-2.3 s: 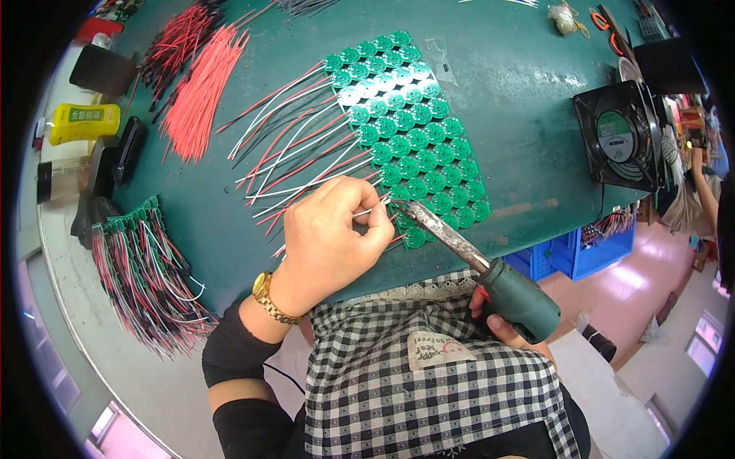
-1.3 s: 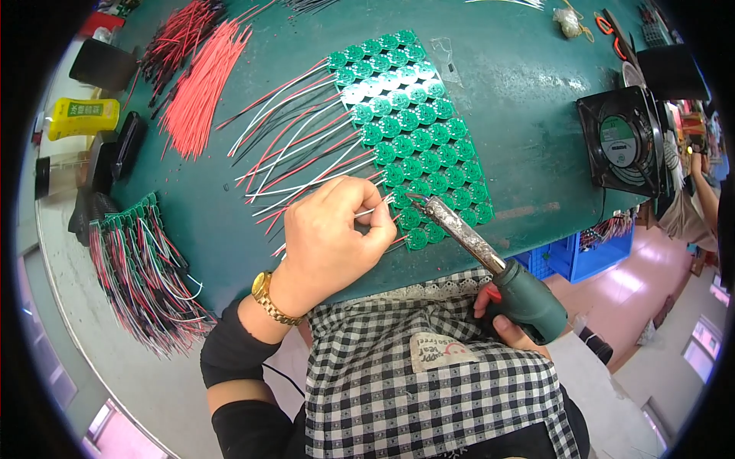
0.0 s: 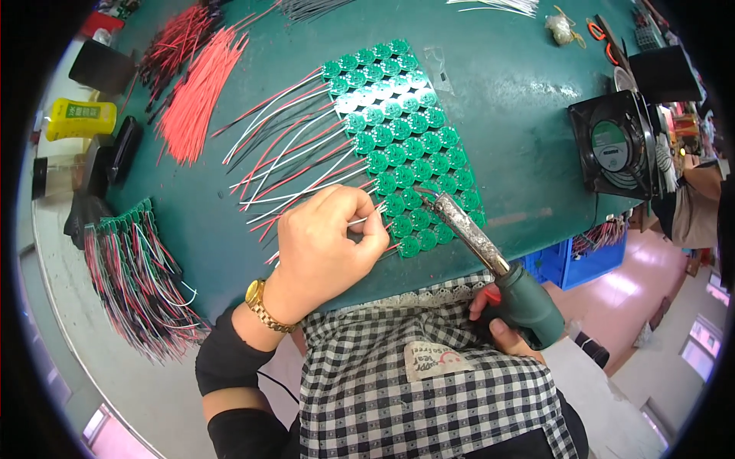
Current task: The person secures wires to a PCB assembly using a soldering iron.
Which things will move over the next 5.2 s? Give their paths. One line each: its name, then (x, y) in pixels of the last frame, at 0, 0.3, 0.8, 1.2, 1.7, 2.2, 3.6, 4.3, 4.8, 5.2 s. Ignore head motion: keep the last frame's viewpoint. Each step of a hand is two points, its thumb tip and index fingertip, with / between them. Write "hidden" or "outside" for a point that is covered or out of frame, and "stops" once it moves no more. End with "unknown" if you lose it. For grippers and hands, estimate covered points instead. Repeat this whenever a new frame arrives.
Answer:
white wire: (357, 221) hidden hidden hidden hidden hidden hidden hidden (315, 267) (315, 267)
white wire: hidden (361, 221) (359, 222) (369, 240) (365, 243) (364, 243) (374, 259) (339, 272) (314, 282) (314, 282)
left hand: (368, 214)/(362, 218) (368, 212)/(364, 217) (368, 213)/(362, 216) (375, 234)/(369, 234) (373, 235)/(367, 235) (373, 236)/(368, 234) (377, 253)/(372, 251) (385, 244)/(377, 243) (221, 67)/(212, 69) (189, 42)/(188, 44)
right hand: (491, 332)/(484, 273) (495, 326)/(489, 268) (497, 332)/(489, 303) (478, 341)/(475, 312) (478, 338)/(472, 315) (490, 338)/(481, 318) (498, 343)/(485, 313) (506, 312)/(503, 267) (547, 283)/(550, 233) (577, 228)/(567, 175)

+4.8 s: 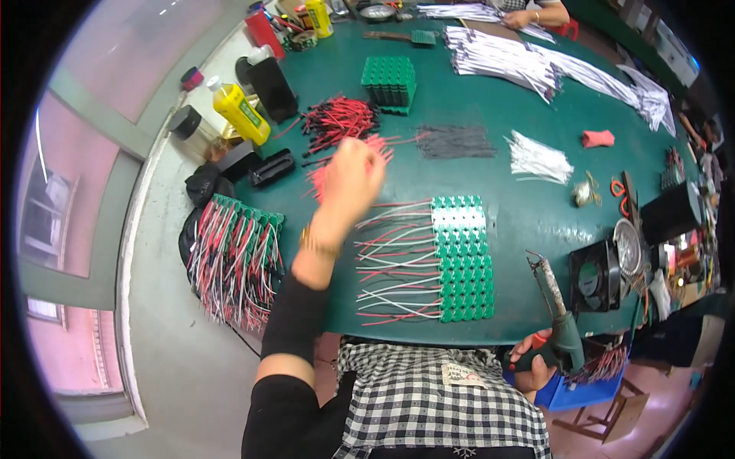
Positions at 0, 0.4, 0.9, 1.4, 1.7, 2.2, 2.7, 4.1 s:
red and black connector lead: hidden (339, 131) (415, 206) (423, 219) (423, 220) (423, 220) (424, 219) (431, 222)
left hand: (379, 170)/(372, 168) (346, 132)/(344, 133) (424, 204)/(420, 204) (432, 219)/(429, 217) (432, 220)/(428, 218) (433, 219)/(428, 217) (434, 219)/(430, 217) (439, 224)/(435, 222)
right hand: (536, 358)/(542, 329) (556, 314)/(554, 286) (525, 296)/(518, 274) (498, 315)/(496, 304) (492, 330)/(490, 314) (492, 338)/(490, 318) (510, 307)/(513, 287) (510, 308)/(511, 284)

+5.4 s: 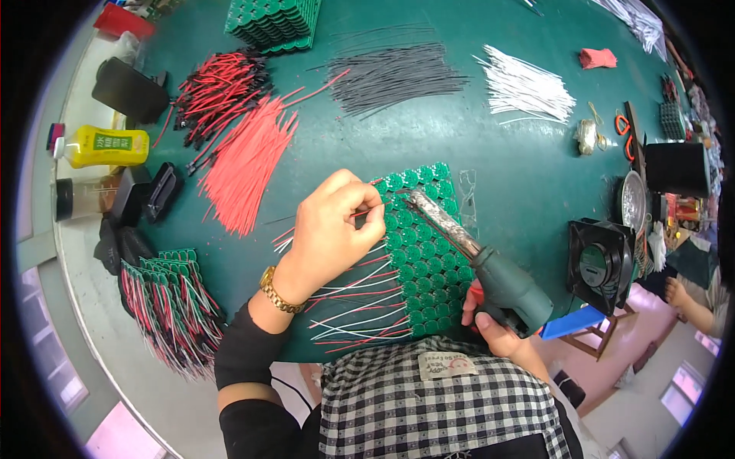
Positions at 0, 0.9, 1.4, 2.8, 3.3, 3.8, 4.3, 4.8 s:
red and black connector lead: (361, 213) (359, 214) (360, 214) (366, 213) (345, 227) (345, 227) hidden hidden
red and black connector lead: hidden hidden hidden hidden hidden (222, 109) (358, 192) (361, 230)
left hand: (376, 209)/(373, 208) (371, 205)/(365, 207) (373, 206)/(366, 208) (378, 206)/(372, 209) (276, 131)/(271, 129) (224, 112)/(220, 110) (349, 180)/(348, 178) (373, 223)/(371, 221)
right hand: (472, 319)/(470, 287) (462, 328)/(457, 310) (473, 331)/(473, 289) (489, 317)/(487, 275) (482, 314)/(484, 284) (478, 320)/(478, 293) (479, 322)/(480, 287) (462, 333)/(461, 298)

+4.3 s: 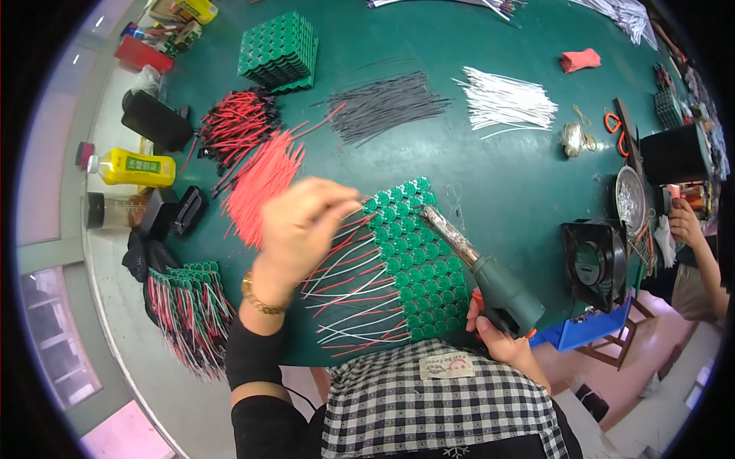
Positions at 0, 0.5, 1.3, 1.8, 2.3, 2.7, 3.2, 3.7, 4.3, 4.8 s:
red and black connector lead: (350, 207) (360, 241) (364, 240) (362, 239) (359, 241) (363, 240) stops
left hand: (343, 197)/(341, 195) (371, 235)/(368, 233) stops
right hand: (473, 324)/(473, 290) (459, 336)/(457, 303) (462, 335)/(458, 323) (458, 340)/(461, 316) (466, 341)/(461, 329) (464, 346)/(458, 325) (464, 345)/(460, 323) (467, 344)/(461, 327) (475, 327)/(479, 288) (468, 329)/(468, 320)

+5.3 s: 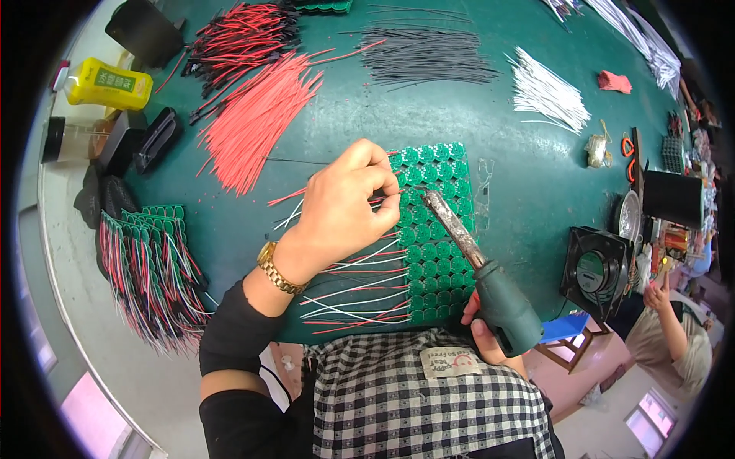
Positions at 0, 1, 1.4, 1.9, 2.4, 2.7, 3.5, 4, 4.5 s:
red and black connector lead: (378, 200) (382, 198) (382, 196) (381, 197) (379, 195) (358, 207) stops
red and black connector lead: hidden hidden hidden hidden hidden hidden (227, 39) (235, 25) (368, 208)
left hand: (390, 198)/(387, 194) (391, 198)/(387, 197) (390, 196)/(388, 194) (390, 197)/(385, 195) (388, 195)/(383, 192) (320, 115)/(315, 114) (236, 58)/(229, 56) (235, 23)/(229, 28) (386, 207)/(381, 205)
right hand: (466, 323)/(466, 313) (470, 318)/(469, 309) (472, 318)/(471, 307) (487, 318)/(493, 277) (482, 318)/(485, 275) (490, 319)/(495, 279) (489, 315)/(493, 280) (487, 321)/(491, 290) (471, 329)/(474, 292)

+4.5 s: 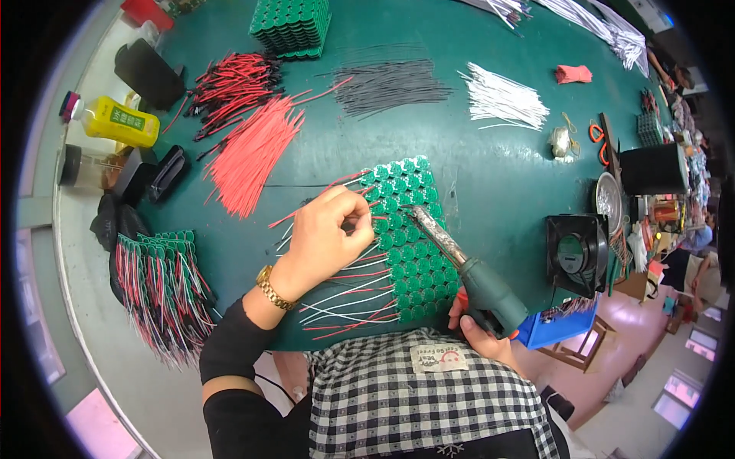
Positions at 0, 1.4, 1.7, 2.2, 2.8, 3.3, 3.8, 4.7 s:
red and black connector lead: (354, 221) (356, 230) (359, 232) (360, 233) (366, 233) (363, 233) (345, 236) hidden
left hand: (367, 218)/(362, 216) (364, 222)/(359, 224) (369, 227)/(364, 226) (370, 228)/(366, 227) (373, 228)/(367, 229) (370, 227)/(366, 226) (241, 132)/(237, 132) (366, 231)/(365, 228)
right hand: (459, 322)/(458, 288) (453, 327)/(452, 316) (452, 326)/(450, 316) (449, 331)/(448, 319) (451, 329)/(450, 313) (459, 322)/(458, 288) (474, 312)/(474, 279) (459, 324)/(457, 309)

